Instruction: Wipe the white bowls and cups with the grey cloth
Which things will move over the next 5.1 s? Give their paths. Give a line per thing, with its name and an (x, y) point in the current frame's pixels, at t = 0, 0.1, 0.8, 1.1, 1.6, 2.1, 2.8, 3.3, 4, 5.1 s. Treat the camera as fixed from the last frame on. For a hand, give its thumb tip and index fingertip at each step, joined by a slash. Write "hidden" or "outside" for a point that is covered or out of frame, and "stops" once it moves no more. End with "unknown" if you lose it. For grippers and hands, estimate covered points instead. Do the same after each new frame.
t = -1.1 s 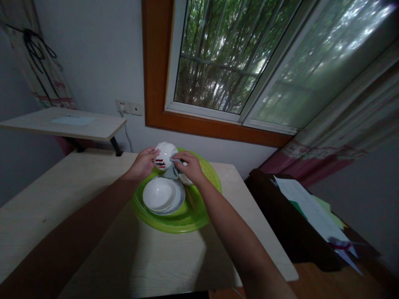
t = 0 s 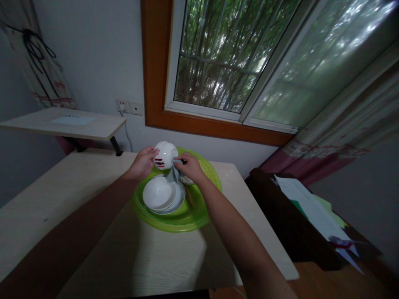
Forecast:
grey cloth: (175, 169) (174, 169) (177, 167) (176, 168) (178, 167) (185, 162) (185, 163) (174, 149) (178, 164) (176, 155)
left hand: (161, 151)/(159, 150) (162, 152)/(161, 151) (164, 153)/(164, 152) (162, 151)/(161, 150) (163, 152)/(162, 150) (166, 155)/(165, 153) (166, 155)/(166, 153) (166, 155)/(166, 154) (162, 150)/(162, 149) (167, 155)/(167, 154)
right hand: (175, 163)/(174, 161) (174, 161)/(173, 159) (177, 158)/(176, 156) (176, 161)/(175, 160) (179, 158)/(178, 157) (187, 150)/(184, 148) (187, 150)/(183, 146) (176, 158)/(169, 152) (186, 152)/(180, 155) (177, 156)/(170, 149)

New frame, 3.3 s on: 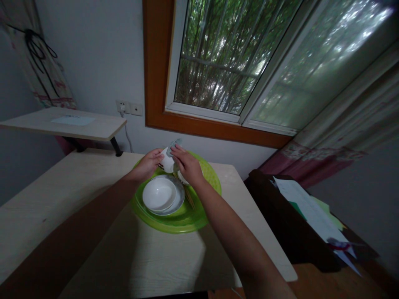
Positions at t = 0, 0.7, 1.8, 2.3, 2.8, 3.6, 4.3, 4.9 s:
grey cloth: (175, 150) (177, 165) (176, 156) (176, 163) stops
right hand: (176, 159)/(169, 153) (186, 154)/(180, 156) (177, 157)/(170, 150) (181, 153)/(178, 147) (181, 153)/(178, 147) (181, 153)/(178, 147) (182, 152)/(179, 148) (184, 152)/(180, 151)

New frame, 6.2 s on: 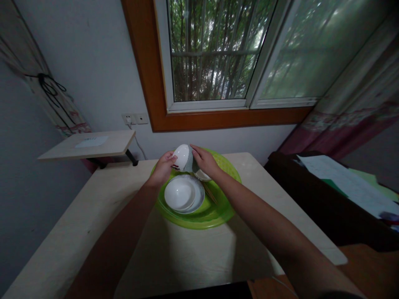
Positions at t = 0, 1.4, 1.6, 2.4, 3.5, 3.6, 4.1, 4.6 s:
white bowl with red and black pattern: (183, 158) (184, 155) (185, 155) (182, 157) (185, 155) (186, 155) (190, 157) (186, 167)
grey cloth: (190, 161) (195, 164) (194, 163) (189, 159) (196, 164) (196, 164) (202, 158) (194, 167)
left hand: (179, 157)/(179, 155) (178, 155)/(178, 154) (179, 156)/(178, 154) (179, 156)/(178, 155) (179, 156)/(179, 154) (180, 156)/(179, 154) (181, 158)/(182, 154) (185, 164)/(186, 162)
right hand: (193, 151)/(188, 145) (198, 150)/(191, 157) (198, 149)/(193, 155) (192, 151)/(188, 144) unknown

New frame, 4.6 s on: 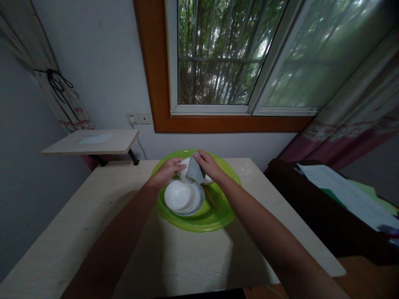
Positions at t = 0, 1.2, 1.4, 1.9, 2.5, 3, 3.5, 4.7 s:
white bowl with red and black pattern: (188, 169) (185, 163) (187, 160) (188, 158) (188, 166) (186, 159) (186, 157) (195, 158)
grey cloth: (195, 169) (187, 161) (192, 165) (201, 162) (193, 170) (191, 164) (191, 167) hidden
left hand: (187, 166)/(188, 164) (184, 162)/(182, 159) (184, 162)/(183, 159) (181, 160)/(182, 155) (187, 167)/(188, 165) (184, 162)/(183, 158) (183, 161)/(182, 157) (189, 168)/(190, 160)
right hand: (194, 154)/(195, 160) (190, 161)/(182, 153) (197, 152)/(192, 148) (202, 149)/(195, 152) (195, 156)/(193, 158) (195, 156)/(190, 151) (197, 154)/(191, 147) unknown

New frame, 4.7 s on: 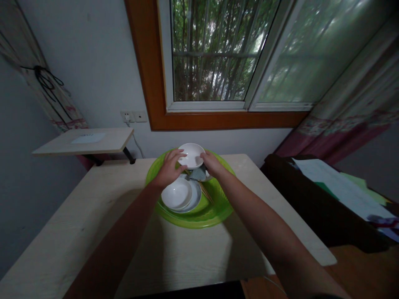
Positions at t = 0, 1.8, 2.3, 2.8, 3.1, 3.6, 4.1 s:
white bowl with red and black pattern: (191, 155) (182, 157) stops
grey cloth: hidden (181, 161) (189, 155) (181, 161) (184, 158) (177, 167) (178, 167)
left hand: (185, 165)/(186, 157) (173, 152)/(173, 155) (173, 152)/(172, 154) unknown

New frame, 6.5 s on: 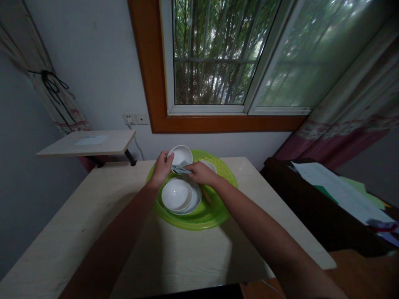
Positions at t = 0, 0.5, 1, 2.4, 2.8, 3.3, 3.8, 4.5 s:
white bowl with red and black pattern: (181, 159) (181, 159) (185, 162) hidden (180, 161) (185, 168) (184, 168) (181, 169)
grey cloth: (181, 169) (188, 162) (195, 154) (183, 154) (187, 155) (191, 162) (189, 160) (187, 163)
left hand: (173, 154)/(172, 154) (172, 155)/(172, 154) (174, 162)/(179, 152) unknown

